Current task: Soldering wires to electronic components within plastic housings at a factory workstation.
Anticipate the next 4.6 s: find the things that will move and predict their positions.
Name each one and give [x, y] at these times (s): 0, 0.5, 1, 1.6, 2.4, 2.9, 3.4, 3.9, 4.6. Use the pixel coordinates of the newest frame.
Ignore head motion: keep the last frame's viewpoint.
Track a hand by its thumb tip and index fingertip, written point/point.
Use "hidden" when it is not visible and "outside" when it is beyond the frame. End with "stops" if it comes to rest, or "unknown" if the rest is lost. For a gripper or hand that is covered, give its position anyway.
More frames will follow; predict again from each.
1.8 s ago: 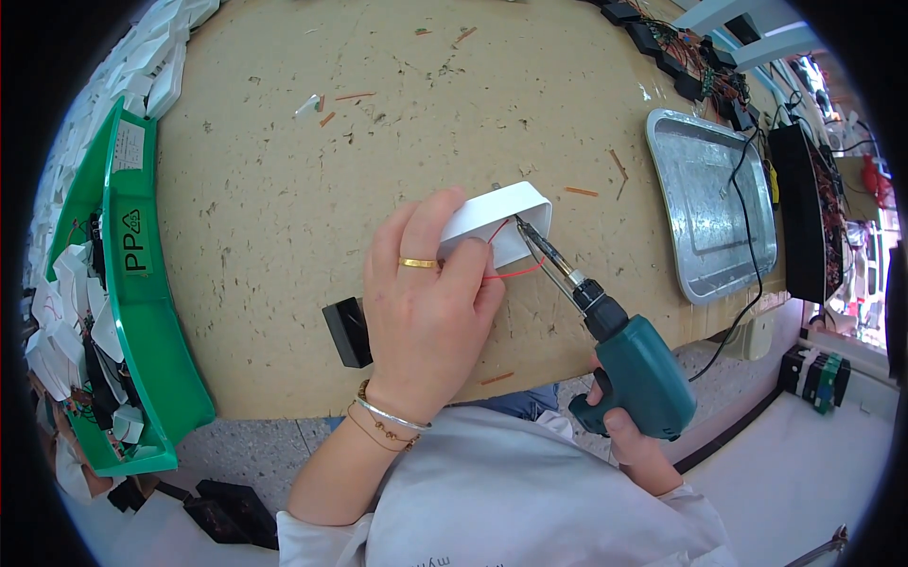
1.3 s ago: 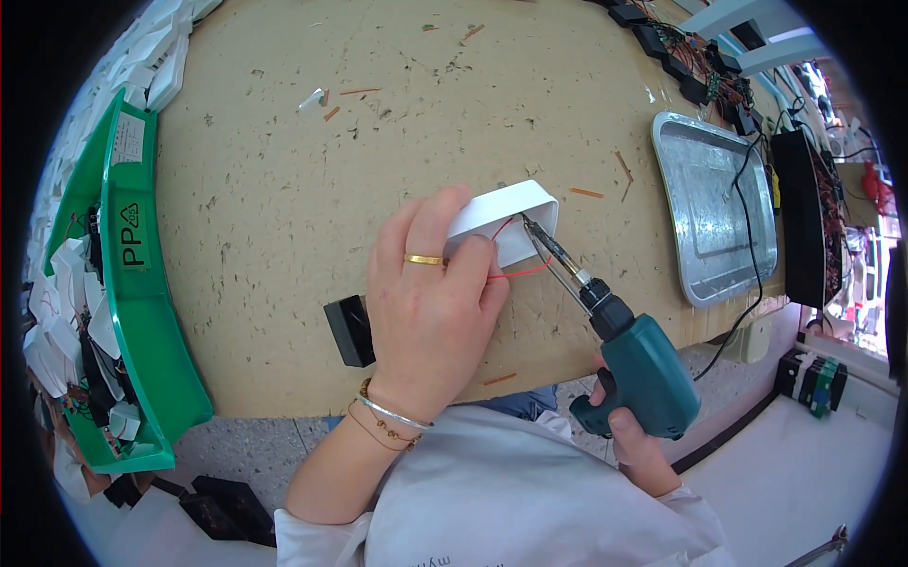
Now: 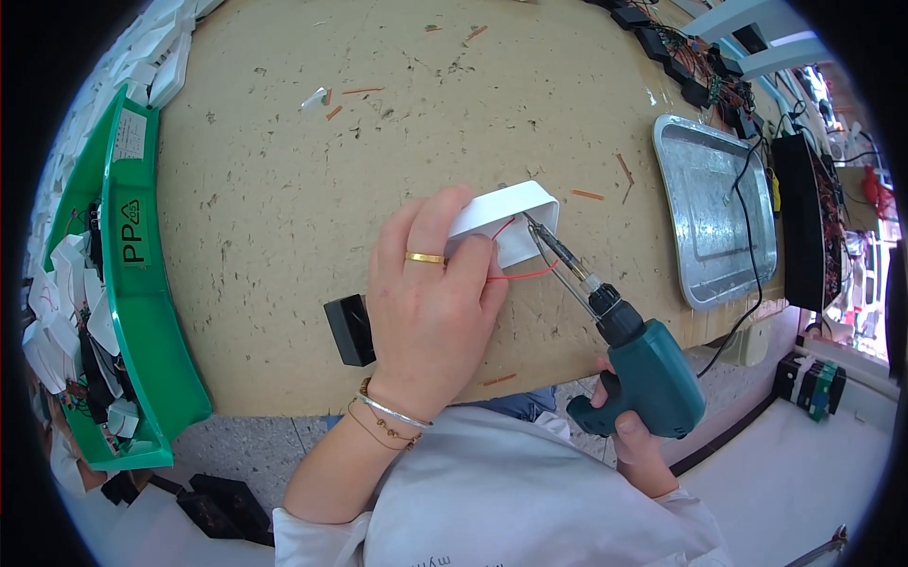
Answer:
left hand: [473, 265]/[477, 254] [479, 266]/[475, 257] [497, 286]/[497, 270] [502, 306]/[510, 291] [486, 245]/[482, 239] [494, 246]/[490, 240] [499, 249]/[494, 245] [492, 243]/[489, 248] [489, 241]/[488, 245]
right hand: [620, 425]/[608, 354] [620, 427]/[609, 356] [623, 429]/[607, 357] [632, 423]/[609, 353] [635, 421]/[614, 354] [611, 423]/[604, 350] [608, 420]/[604, 347] [609, 420]/[604, 348] [603, 410]/[598, 343]

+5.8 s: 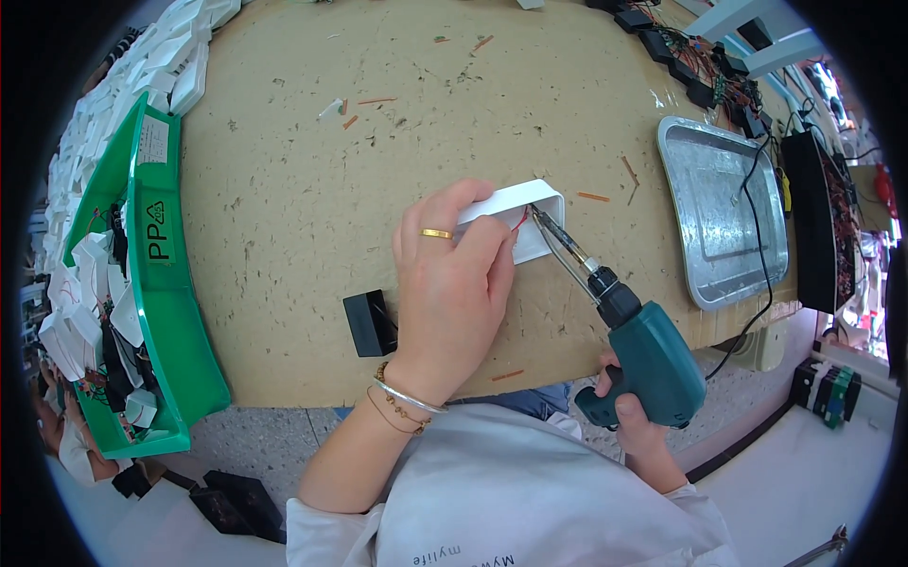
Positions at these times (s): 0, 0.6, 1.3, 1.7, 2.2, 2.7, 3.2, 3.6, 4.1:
teal soldering gun: [654, 360] [652, 360] [652, 362] [652, 360] [652, 360] [654, 362] [675, 368] [661, 363] [661, 354]
right hand: [619, 405]/[609, 348] [617, 403]/[608, 349] [616, 409]/[609, 346] [614, 407]/[607, 345] [615, 407]/[609, 345] [618, 407]/[609, 346] [648, 415]/[624, 353] [628, 410]/[612, 350] [631, 402]/[620, 341]

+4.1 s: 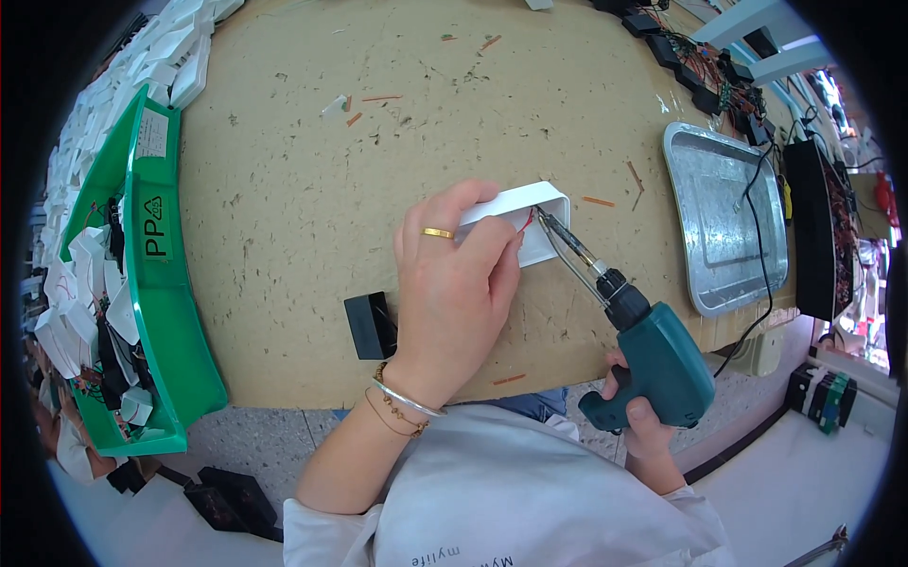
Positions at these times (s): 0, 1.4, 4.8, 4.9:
teal soldering gun: [663, 360] [663, 357] [688, 376] [689, 374]
right hand: [632, 408]/[621, 346] [631, 407]/[623, 346] [657, 420]/[636, 354] [660, 418]/[639, 352]

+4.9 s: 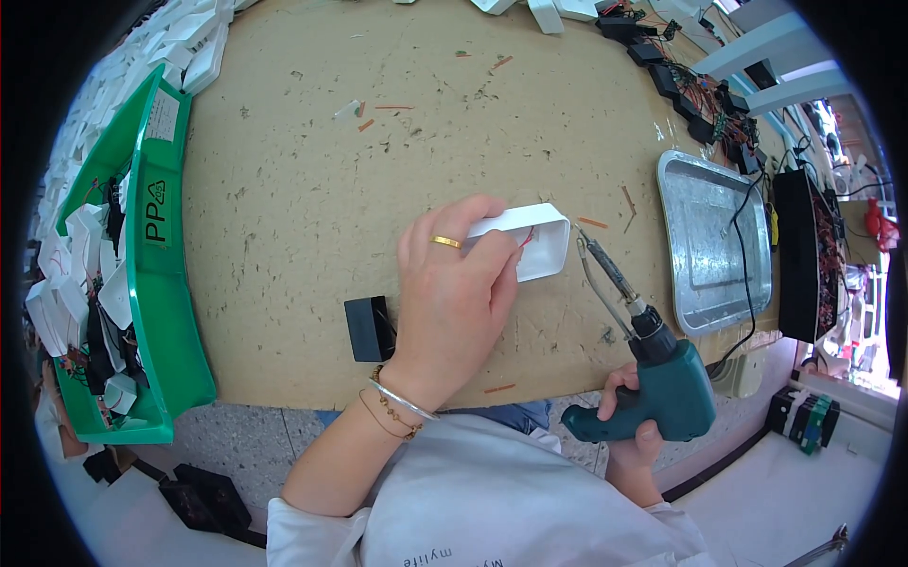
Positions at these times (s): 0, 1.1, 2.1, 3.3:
teal soldering gun: [672, 390] [658, 388] [634, 394] [638, 382]
right hand: [644, 431]/[624, 368] [638, 436]/[615, 374] [599, 440]/[598, 372] [601, 424]/[599, 366]

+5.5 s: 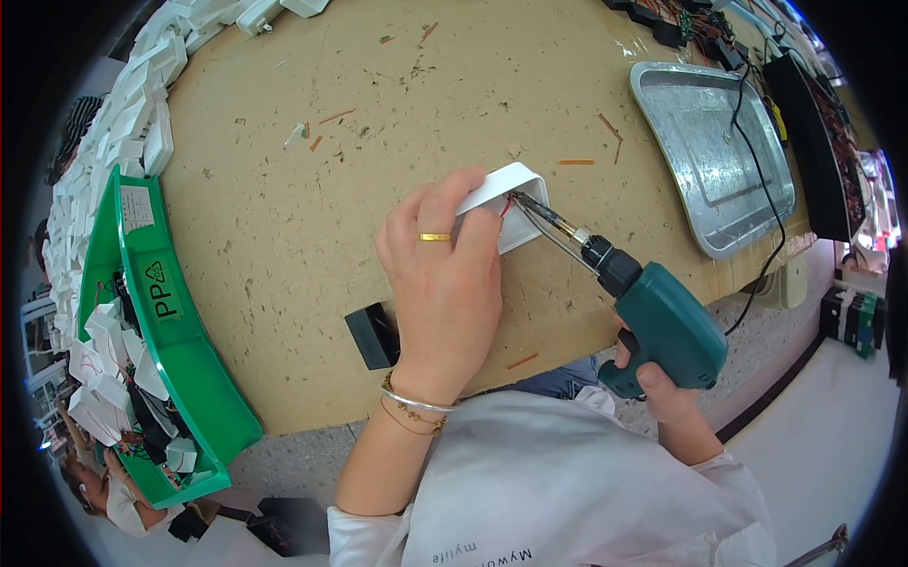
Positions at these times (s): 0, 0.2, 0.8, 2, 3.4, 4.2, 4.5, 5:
teal soldering gun: [670, 322] [677, 329] [700, 327] [714, 259] hidden [673, 317] stops
right hand: [637, 375]/[628, 308] [648, 385]/[631, 315] [676, 382]/[643, 321] [739, 303]/[671, 276] unknown

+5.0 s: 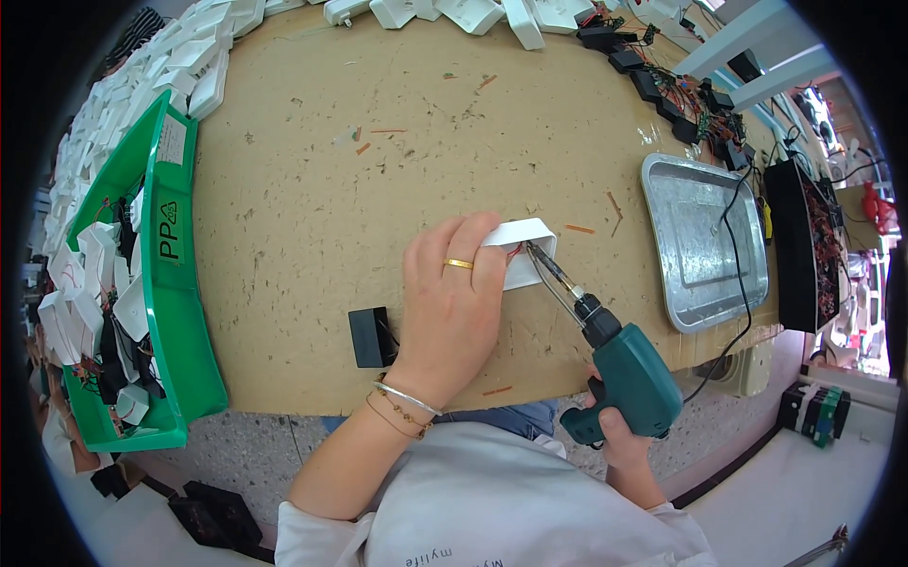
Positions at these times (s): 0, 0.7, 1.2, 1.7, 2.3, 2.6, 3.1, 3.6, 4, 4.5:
white plastic housing with red wires: [518, 251] [517, 250] [517, 252] [510, 254] [168, 152] hidden [56, 300] [63, 291] stops
teal soldering gun: [636, 376] [676, 378] [677, 378] [676, 376] [673, 359] [678, 341] [666, 322] [662, 321] [653, 318] [672, 322]
black wired module: [372, 337] [372, 337] [372, 337] [372, 270] [378, 174] hidden hidden hidden hidden hidden
bunch of empty white plastic housings: hidden hidden hidden hidden [203, 58] [203, 58] [203, 58] [203, 58] [202, 65] [231, 53]
left hand: [498, 270]/[493, 256] [494, 271]/[491, 254] [498, 272]/[494, 260] [480, 266]/[465, 217] [142, 191]/[168, 174] unknown
right hand: [601, 416]/[602, 362] [657, 418]/[629, 375] [658, 419]/[629, 377] [659, 415]/[628, 371] [656, 395]/[636, 346] [665, 381]/[636, 338] [657, 357]/[632, 317] [653, 357]/[631, 319] [644, 337]/[615, 322] [667, 349]/[630, 338]

